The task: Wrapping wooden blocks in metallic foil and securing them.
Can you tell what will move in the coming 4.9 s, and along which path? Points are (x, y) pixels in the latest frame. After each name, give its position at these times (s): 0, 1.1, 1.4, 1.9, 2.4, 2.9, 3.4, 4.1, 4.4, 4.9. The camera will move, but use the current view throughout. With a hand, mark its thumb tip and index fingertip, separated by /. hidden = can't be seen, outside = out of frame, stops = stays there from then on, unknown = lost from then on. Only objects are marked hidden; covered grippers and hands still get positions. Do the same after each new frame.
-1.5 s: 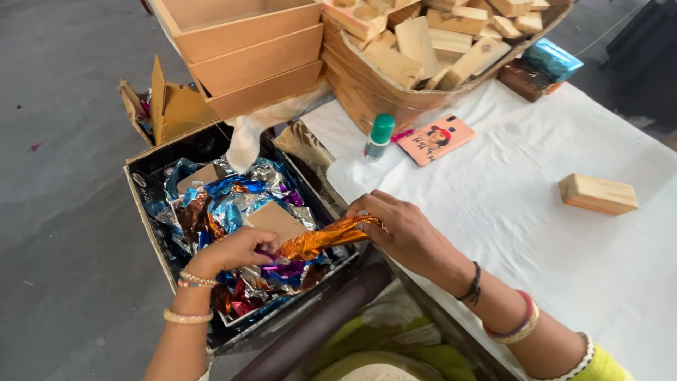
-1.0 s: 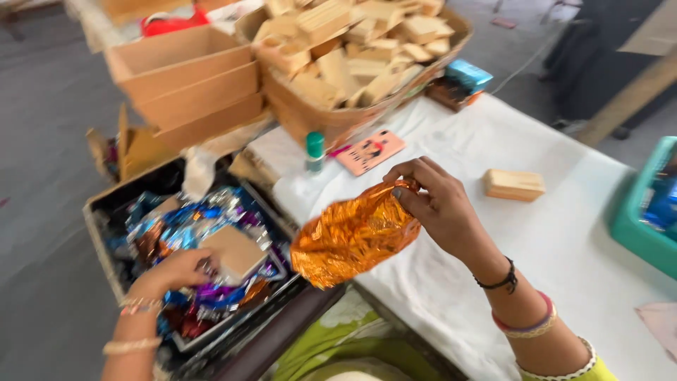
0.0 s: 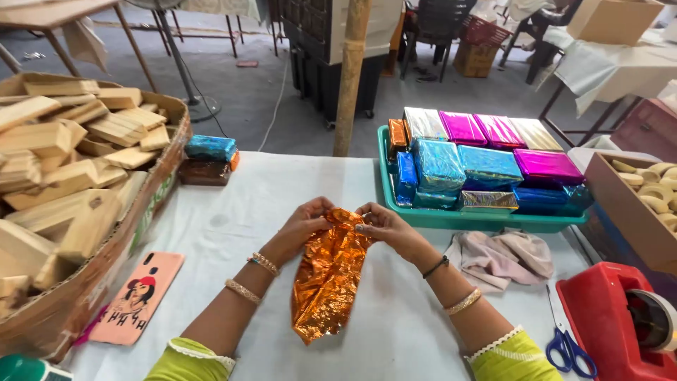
orange and silver foil sheet: (330, 273) (371, 275) (363, 272) (368, 267) (363, 261) (337, 213) (326, 212) (348, 217) (357, 224) (346, 254)
left hand: (334, 223)/(337, 213) (340, 227)/(340, 221) (344, 225)/(343, 212) (335, 215)/(333, 205) (337, 221)/(332, 206) (316, 204)/(310, 205) (291, 202)/(292, 199) (326, 224)/(324, 197) (333, 212)/(332, 209) (332, 209)/(327, 210)
right hand: (358, 228)/(355, 218) (358, 226)/(354, 211) (354, 230)/(351, 214) (351, 230)/(351, 228) (363, 214)/(368, 200) (320, 271)/(334, 243) (350, 242)/(349, 237) (376, 205)/(371, 204) (387, 194)/(378, 199) (358, 227)/(358, 210)

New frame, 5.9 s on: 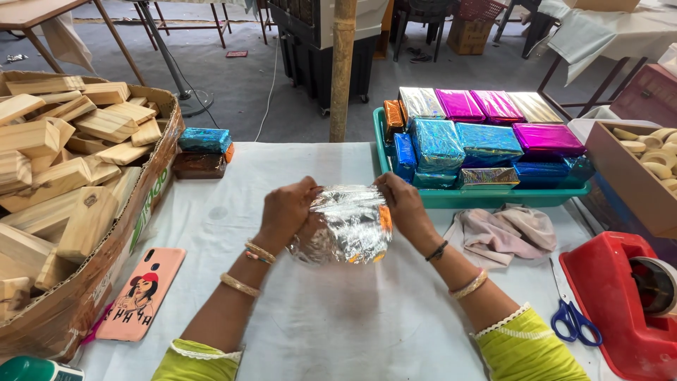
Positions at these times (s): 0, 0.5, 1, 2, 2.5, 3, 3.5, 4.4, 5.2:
orange and silver foil sheet: (342, 224) (324, 235) (320, 217) (339, 228) (360, 243) (368, 255) (369, 261) (362, 264) (368, 262)
left hand: (322, 191)/(317, 191) (296, 189)/(295, 184) (280, 171)/(275, 169) (294, 190)/(292, 183) (324, 205)/(319, 198) (321, 257)/(315, 235) (316, 272)/(311, 255) (307, 248)/(310, 236) (322, 273)/(316, 254)
right hand: (377, 185)/(378, 184) (380, 195)/(382, 197) (375, 209)/(366, 198) (405, 243)/(384, 212) (337, 252)/(331, 224) (337, 238)/(349, 232) (335, 258)/(321, 231) (327, 270)/(318, 231) (330, 271)/(318, 241)

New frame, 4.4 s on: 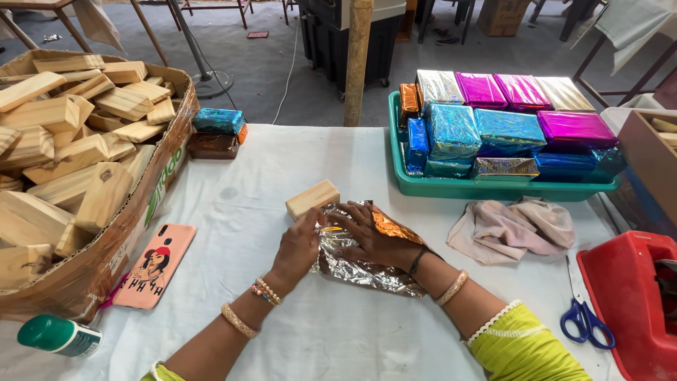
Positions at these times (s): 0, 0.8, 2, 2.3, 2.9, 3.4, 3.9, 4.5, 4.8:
orange and silver foil sheet: (370, 251) (377, 249) (382, 249) (366, 252) (361, 265) (351, 262) (335, 250) (350, 226) (343, 232)
rectangular wooden block: (313, 201) (313, 201) (313, 201) (313, 201) (313, 201) (312, 184) (337, 230) (340, 218) (341, 220)
left hand: (317, 232)/(320, 220) (329, 258)/(325, 239) (367, 272)/(359, 240) (352, 282)/(322, 262) (377, 293)/(375, 253) (375, 286)/(366, 241) (337, 254)/(332, 234) (333, 242)/(315, 198) (316, 234)/(310, 199)
right hand: (335, 255)/(328, 215) (338, 256)/(328, 225) (405, 246)/(381, 197) (408, 243)/(384, 196) (339, 211)/(324, 181) (316, 203)/(311, 168) (343, 250)/(341, 218) (341, 239)/(344, 205) (343, 237)/(346, 202)

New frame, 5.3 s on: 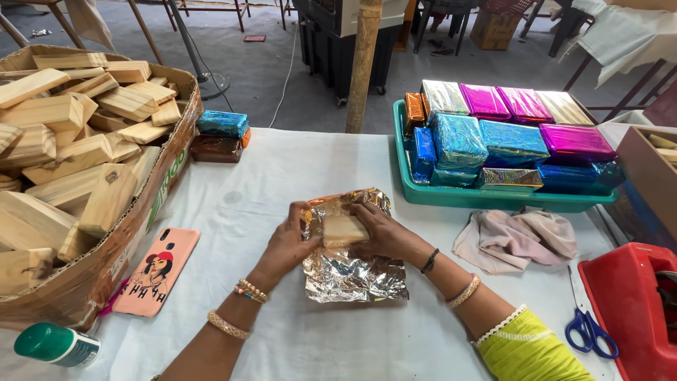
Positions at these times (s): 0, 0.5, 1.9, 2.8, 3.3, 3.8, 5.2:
left hand: (317, 239)/(306, 208) (323, 205)/(297, 174) (328, 219)/(328, 208) (324, 193)/(322, 192) (328, 203)/(328, 198) (328, 249)/(334, 243) (340, 260)/(345, 228)
right hand: (350, 253)/(347, 207) (350, 251)/(346, 208) (367, 211)/(367, 206) (359, 255)/(348, 221) (362, 262)/(347, 220) (375, 257)/(358, 225) (365, 258)/(366, 234)

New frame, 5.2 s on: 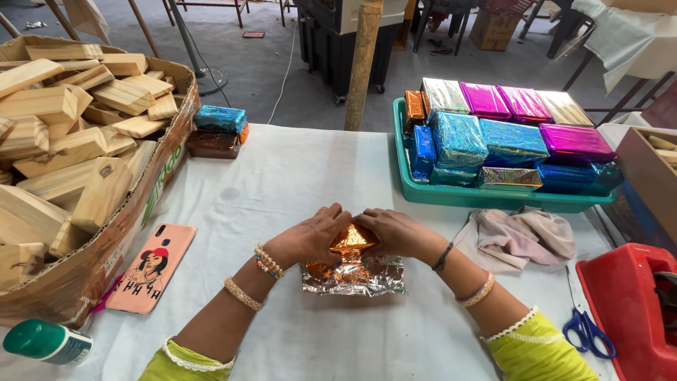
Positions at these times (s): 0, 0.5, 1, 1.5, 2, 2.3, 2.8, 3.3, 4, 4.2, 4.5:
orange and silver foil sheet: (353, 258) (351, 259) (346, 260) (354, 260) (350, 257) (350, 259) (349, 256) (346, 245) stops
left hand: (338, 260)/(344, 228) (326, 263)/(327, 231) (290, 233)/(293, 228) (341, 259)/(345, 239) (340, 259)/(344, 239) (341, 259)/(344, 240) (339, 259)/(343, 240) (342, 255)/(340, 244) (328, 255)/(335, 241) (338, 265)/(333, 237) (334, 232)/(319, 228)
right hand: (364, 258)/(365, 234) (368, 256)/(349, 222) (372, 257)/(350, 223) (382, 256)/(358, 223) (369, 320)/(360, 280) (370, 282)/(370, 270) (375, 284)/(368, 268) (373, 241)/(375, 233) (371, 225)/(378, 223) stops

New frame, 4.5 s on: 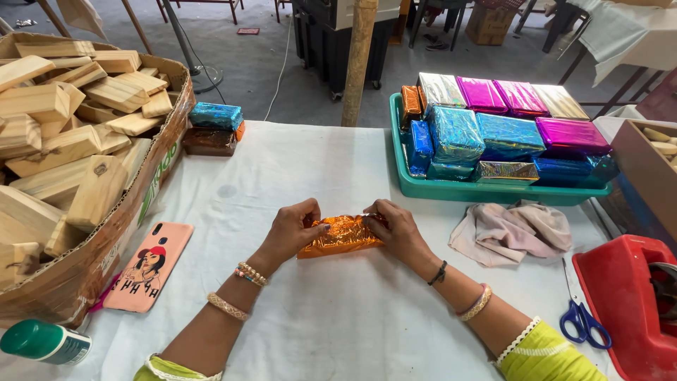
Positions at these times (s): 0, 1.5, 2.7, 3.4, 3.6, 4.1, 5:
left hand: (328, 228)/(313, 224) (327, 223)/(329, 216) (319, 222)/(322, 219) (321, 226)/(316, 223) (320, 224)/(313, 225) (317, 223)/(309, 226) (348, 233)/(342, 232)

